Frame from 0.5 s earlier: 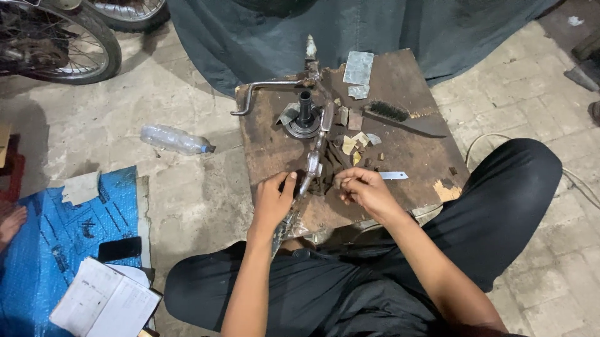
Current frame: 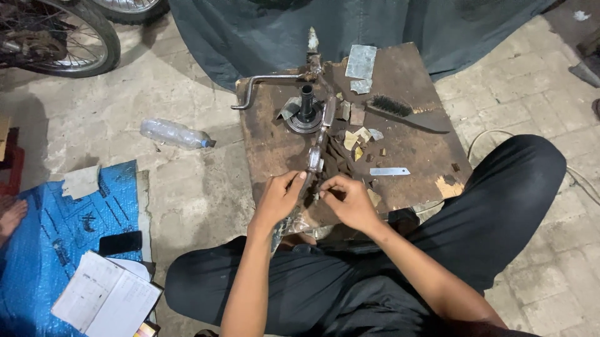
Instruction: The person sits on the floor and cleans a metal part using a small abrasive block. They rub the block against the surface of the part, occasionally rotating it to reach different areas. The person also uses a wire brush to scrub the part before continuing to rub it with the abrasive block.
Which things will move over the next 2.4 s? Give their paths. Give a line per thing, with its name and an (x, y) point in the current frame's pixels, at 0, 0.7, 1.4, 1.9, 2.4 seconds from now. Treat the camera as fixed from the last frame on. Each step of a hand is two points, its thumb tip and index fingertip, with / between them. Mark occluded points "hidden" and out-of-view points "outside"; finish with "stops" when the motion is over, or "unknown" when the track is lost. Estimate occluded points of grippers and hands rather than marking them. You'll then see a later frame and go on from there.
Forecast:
small abrasive block: (318, 195) (310, 189) (307, 190) (308, 188) (307, 193)
left hand: (300, 173)/(306, 189) (303, 175)/(307, 174) stops
right hand: (322, 193)/(319, 188) (310, 193)/(311, 186) (305, 195)/(304, 190) (310, 190)/(308, 186) (308, 195)/(306, 193)

